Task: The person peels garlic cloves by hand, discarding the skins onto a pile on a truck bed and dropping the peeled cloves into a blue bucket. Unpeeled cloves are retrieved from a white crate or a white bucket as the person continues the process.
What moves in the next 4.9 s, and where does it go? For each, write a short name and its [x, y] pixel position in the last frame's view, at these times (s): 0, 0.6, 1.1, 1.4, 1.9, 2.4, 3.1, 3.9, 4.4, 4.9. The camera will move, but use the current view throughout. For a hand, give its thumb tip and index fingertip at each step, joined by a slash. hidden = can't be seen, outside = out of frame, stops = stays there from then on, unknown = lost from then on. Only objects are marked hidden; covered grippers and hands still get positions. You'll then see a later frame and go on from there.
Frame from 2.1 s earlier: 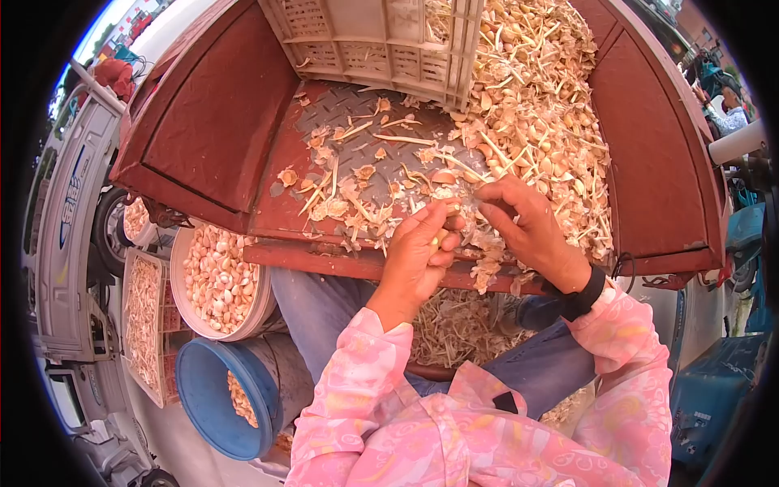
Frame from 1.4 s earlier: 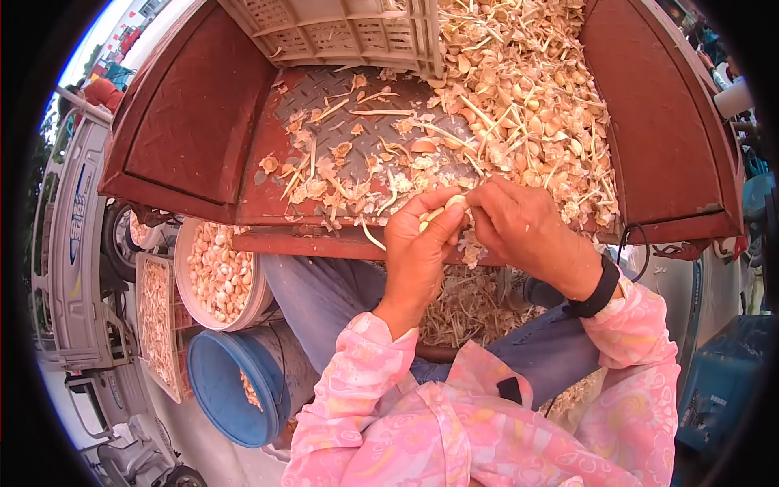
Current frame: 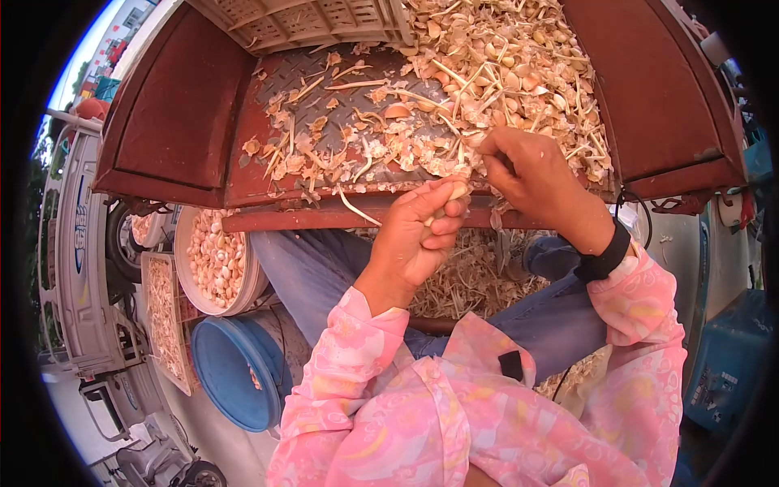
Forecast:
handful of peeled garlic cloves: [430, 220] [252, 374] hidden hidden hidden hidden hidden hidden hidden hidden
pinkish garlic clove: [397, 111] [397, 111] [388, 118] [382, 123] [372, 132] [382, 140] [393, 153] hidden hidden hidden
garlic clove with papery skin: hidden hidden hidden hidden hidden [388, 98] [386, 115] [417, 132] hidden hidden
left hand: [442, 183]/[458, 179] [252, 369]/[247, 366] [334, 140]/[335, 117] [395, 117]/[393, 108] [374, 133]/[366, 125] [357, 115]/[384, 105] [376, 123]/[388, 112] [400, 128]/[414, 122] [404, 93]/[404, 77] [440, 118]/[429, 112]
right hand: [490, 160]/[494, 156] [450, 127]/[451, 123] [426, 102]/[419, 89] [414, 67]/[409, 66] [402, 103]/[396, 95] [386, 103]/[382, 93] [392, 128]/[370, 104] [428, 137]/[425, 124] [610, 398]/[579, 404] [632, 414]/[626, 404]

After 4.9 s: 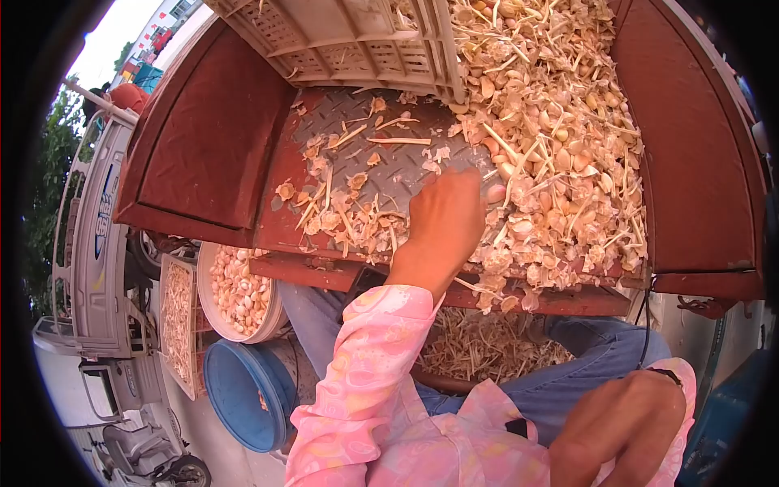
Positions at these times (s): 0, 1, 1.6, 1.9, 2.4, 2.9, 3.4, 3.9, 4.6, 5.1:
pinkish garlic clove: hidden [473, 283] [215, 264] hidden hidden hidden hidden hidden hidden hidden
garlic clove with papery skin: hidden [494, 251] [222, 255] hidden hidden hidden hidden hidden hidden hidden
tan garlic clove: hidden hidden hidden hidden hidden [447, 168] [443, 158] hidden hidden [522, 235]
pinkish garlic clove: hidden hidden hidden [431, 156] hidden hidden hidden hidden hidden [457, 265]
left hand: [487, 198]/[476, 188] [476, 230]/[506, 231] [199, 253]/[210, 243] [213, 281]/[220, 278] [409, 218]/[405, 200] [436, 198]/[432, 187] [395, 200]/[394, 182] [429, 179]/[433, 168] [430, 183]/[414, 185] [452, 230]/[478, 233]
right hand: outside [504, 285]/[500, 268] [498, 153]/[490, 146] [485, 153]/[478, 148] [454, 163]/[446, 153] [447, 170]/[443, 164] [448, 153]/[444, 147] unknown

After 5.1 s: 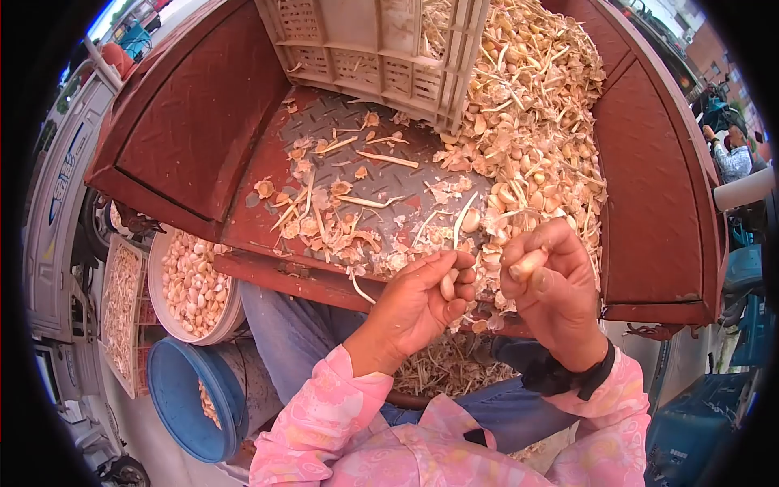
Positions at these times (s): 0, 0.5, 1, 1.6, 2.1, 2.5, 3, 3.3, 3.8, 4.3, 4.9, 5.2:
tan garlic clove: [528, 263] [466, 253] [484, 264] [309, 249] hidden hidden hidden hidden hidden hidden hidden hidden
pinkish garlic clove: [448, 285] [415, 274] hidden hidden hidden hidden hidden hidden hidden hidden hidden hidden
small tan garlic clove: hidden hidden hidden hidden [440, 197] [440, 197] [434, 211] [429, 224] hidden hidden hidden hidden
left hand: [442, 253]/[465, 257] [447, 265]/[445, 251] [421, 236]/[412, 236] [300, 206]/[319, 216] [174, 276]/[176, 273] [304, 233]/[308, 220] [425, 209]/[428, 196] [417, 214]/[426, 197] outside outside outside outside
right hand: [543, 276]/[539, 244] [474, 260]/[477, 245] [491, 282]/[497, 261] [476, 168]/[471, 149] [488, 174]/[482, 170] [469, 189]/[455, 175] [490, 209]/[488, 194] [469, 220]/[465, 206] [456, 229]/[452, 213] [456, 239]/[449, 225] [452, 240]/[448, 234] [452, 239]/[447, 233]

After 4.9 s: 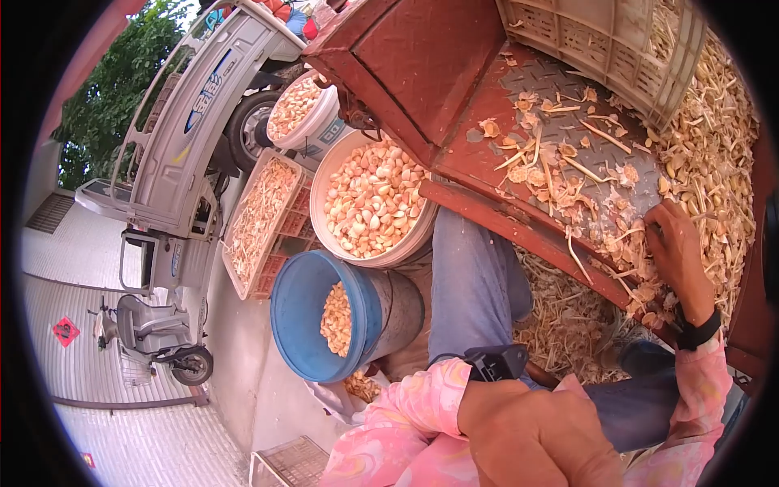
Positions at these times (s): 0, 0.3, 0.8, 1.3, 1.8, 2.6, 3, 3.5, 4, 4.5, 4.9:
small tan garlic clove: hidden hidden [364, 200] [515, 246] hidden hidden hidden hidden hidden hidden hidden
left hand: outside outside [354, 202]/[347, 197] [507, 261]/[499, 236] outside outside outside outside [355, 194]/[350, 184] [366, 210]/[361, 214] [296, 290]/[296, 284]
right hand: [655, 231]/[654, 224] [654, 230]/[653, 223] [657, 230]/[656, 223] [653, 244]/[654, 234] [656, 271]/[659, 265] [649, 279]/[650, 276] [644, 279]/[645, 276] [640, 284]/[640, 278] [645, 285]/[646, 278] [636, 282]/[637, 278] [636, 288]/[633, 280]

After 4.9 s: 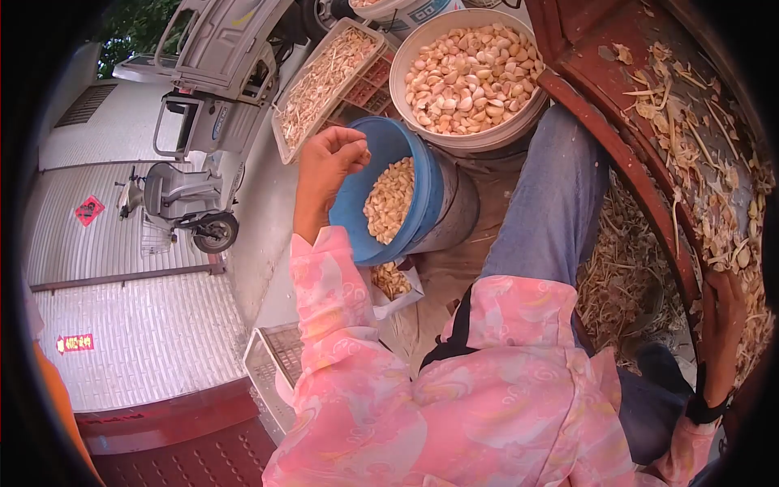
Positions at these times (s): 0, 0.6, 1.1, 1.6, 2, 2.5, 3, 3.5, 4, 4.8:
handful of pale garlic cloves: hidden hidden hidden hidden hidden hidden hidden [746, 194] [740, 220] [724, 215]
left hand: [361, 146]/[363, 140] [403, 90]/[404, 85] [487, 64]/[482, 61] [434, 147]/[432, 137] [750, 244]/[751, 236] unknown
right hand: [712, 289]/[712, 279] [730, 279]/[731, 271] unknown

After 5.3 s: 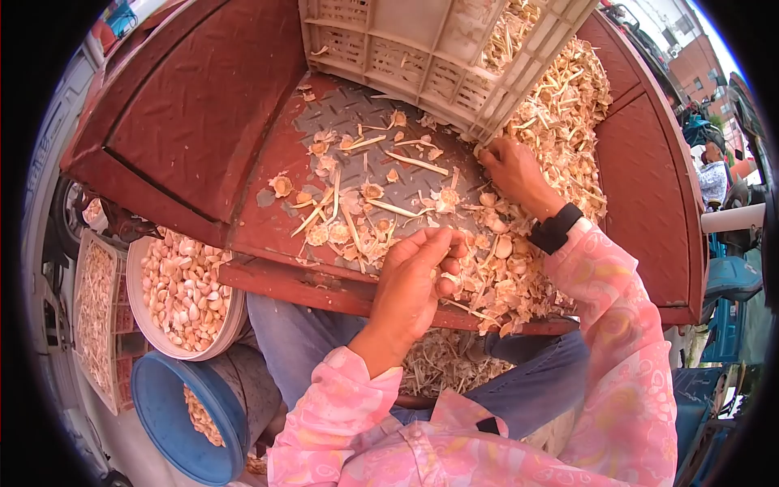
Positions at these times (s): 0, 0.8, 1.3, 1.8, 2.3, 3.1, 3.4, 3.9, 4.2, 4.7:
handful of pale garlic cloves: [441, 270] [433, 276] [439, 269] [445, 262] [441, 268] [455, 268] [464, 270] [192, 378] hidden hidden
whitish garlic clove: hidden hidden hidden hidden hidden [503, 234] [503, 234] [503, 234] [493, 248] [477, 272]
left hand: [440, 231]/[455, 236] [422, 240]/[443, 251] [468, 240]/[476, 237] [480, 254]/[471, 252] [474, 256]/[473, 240] [450, 224]/[464, 237] [465, 223]/[485, 234] [169, 351]/[183, 350] [199, 408]/[203, 403] [478, 279]/[469, 256]
right hand: [482, 154]/[492, 159] [519, 198]/[523, 199] [502, 220]/[503, 211] [503, 262]/[500, 257] [504, 221]/[506, 213] [525, 199]/[521, 189] [512, 208]/[512, 200] [529, 241]/[525, 236] [504, 239]/[501, 229] [493, 291]/[497, 273]

